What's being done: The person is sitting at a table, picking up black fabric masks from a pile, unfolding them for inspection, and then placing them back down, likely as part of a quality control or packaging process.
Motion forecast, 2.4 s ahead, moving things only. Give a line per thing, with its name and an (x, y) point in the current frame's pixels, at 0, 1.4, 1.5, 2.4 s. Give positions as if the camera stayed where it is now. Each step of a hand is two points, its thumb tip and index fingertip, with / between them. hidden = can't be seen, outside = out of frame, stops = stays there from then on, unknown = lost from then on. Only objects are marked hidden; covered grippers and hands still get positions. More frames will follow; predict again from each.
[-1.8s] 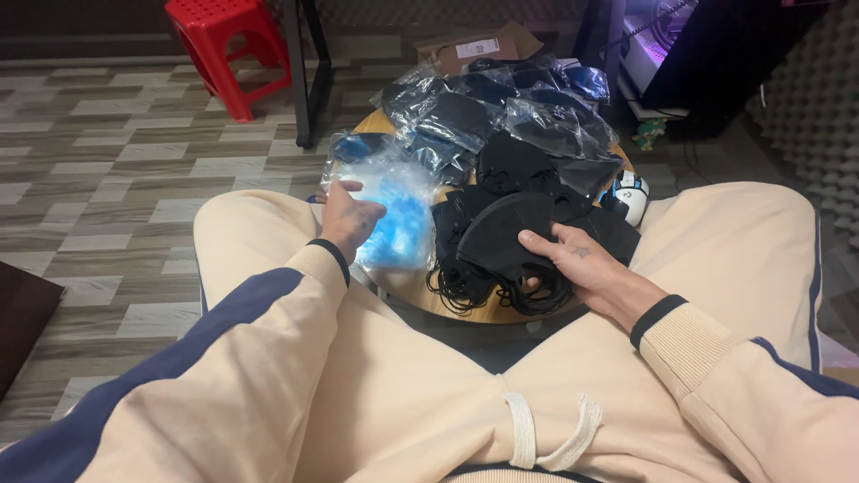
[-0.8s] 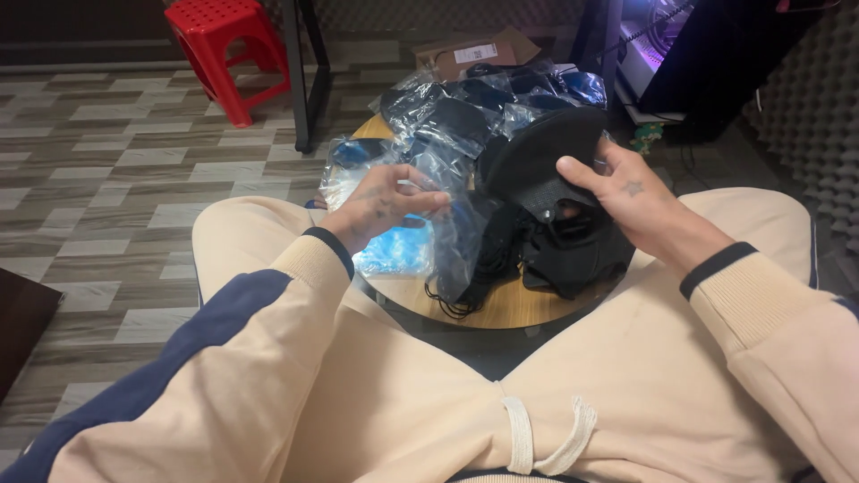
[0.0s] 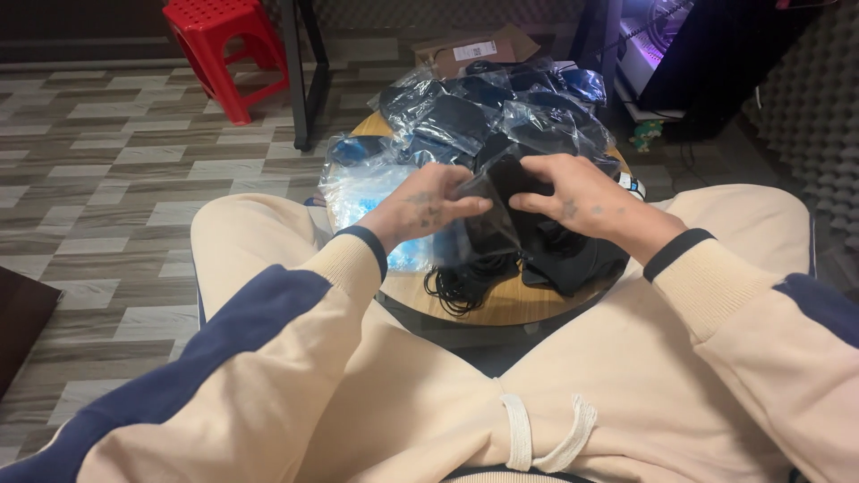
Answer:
small stack of black masks: (517, 199) (492, 209) (492, 206) (467, 148)
clear plastic bag: (476, 221) (484, 209) (492, 209) (465, 142)
left hand: (494, 210)/(485, 202) (470, 190)/(463, 191) (486, 188)/(476, 184) (429, 147)/(431, 152)
right hand: (502, 207)/(509, 191) (532, 209)/(533, 206) (515, 209)/(515, 198) (500, 194)/(510, 192)

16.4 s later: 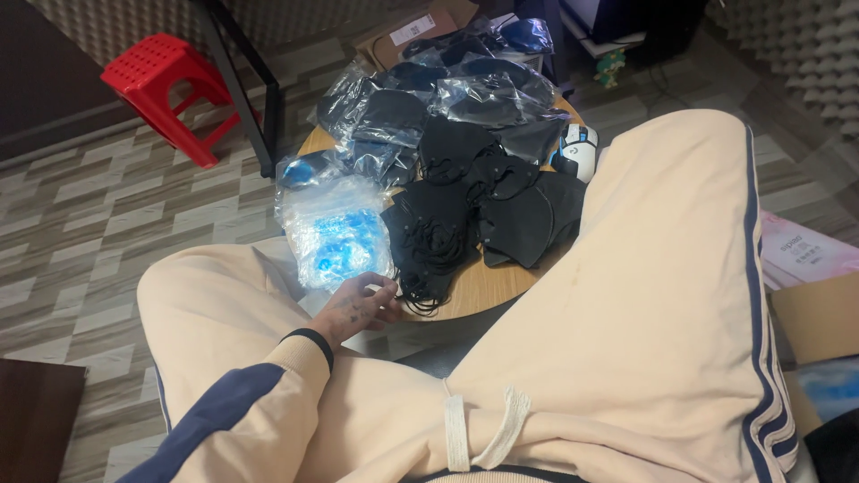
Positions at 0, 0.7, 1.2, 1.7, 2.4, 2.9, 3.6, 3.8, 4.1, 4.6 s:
large bundle of black masks: hidden hidden hidden (258, 228) (209, 250) (341, 227) (285, 256) stops
black fabric mask: hidden hidden hidden hidden hidden hidden (463, 169) (460, 170) (430, 233) (386, 267)
left hand: (397, 284)/(395, 288) (393, 273)/(393, 276) (378, 261)/(379, 262) (361, 254)/(365, 255) (386, 255)/(390, 261) (384, 263)/(392, 264) (386, 262)/(396, 262) (380, 244)/(393, 251) (330, 229)/(379, 234) (361, 243)/(371, 254)

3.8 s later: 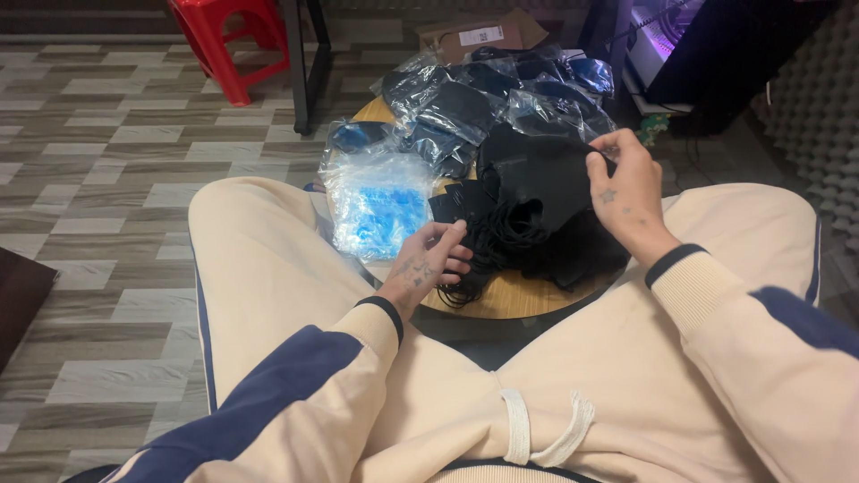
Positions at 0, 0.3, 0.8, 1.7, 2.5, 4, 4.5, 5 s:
black fabric mask: (550, 174) (506, 226) (461, 247) (455, 246) (448, 242) hidden hidden hidden
black fabric mask: hidden hidden hidden (540, 181) (558, 169) (465, 240) (470, 243) (450, 244)
left hand: (466, 222)/(463, 234) (461, 190)/(470, 212) (457, 216)/(446, 230) (451, 231)/(430, 236) (433, 215)/(425, 229) (409, 190)/(456, 187) (477, 200)/(476, 211) (431, 217)/(424, 235)
right hand: (593, 155)/(594, 146) (536, 203)/(533, 191) (503, 227)/(497, 219) (549, 202)/(569, 165) (605, 139)/(593, 128) (494, 219)/(484, 227) (489, 210)/(480, 218) (560, 194)/(572, 166)

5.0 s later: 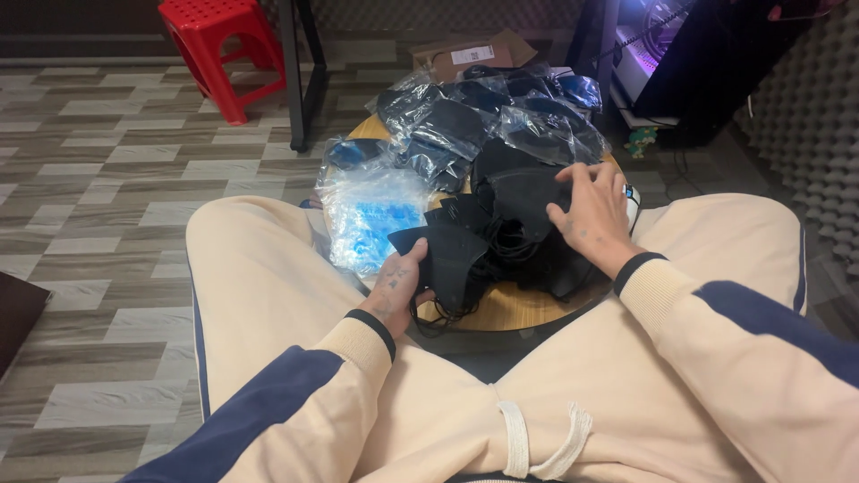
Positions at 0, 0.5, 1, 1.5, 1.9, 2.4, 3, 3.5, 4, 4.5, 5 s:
black fabric mask: (534, 192) (536, 195) (534, 190) (458, 256) (462, 257) (464, 255) (466, 254) (464, 255) (450, 258) stops
left hand: (427, 231)/(420, 249) (436, 238)/(422, 256) (422, 231)/(407, 252) (444, 226)/(440, 242) (417, 193)/(455, 224) (408, 199)/(440, 191) (420, 208)/(449, 207) (463, 226)/(457, 240) (438, 234)/(429, 248) stops
right hand: (553, 208)/(564, 181) (558, 206)/(571, 177) (583, 167)/(578, 161) (490, 237)/(492, 228) (499, 240)/(503, 235) (495, 234)/(488, 236) (491, 231)/(480, 241) (488, 230)/(482, 232) (537, 214)/(545, 194) (548, 217)/(572, 181) (579, 171)/(577, 166)

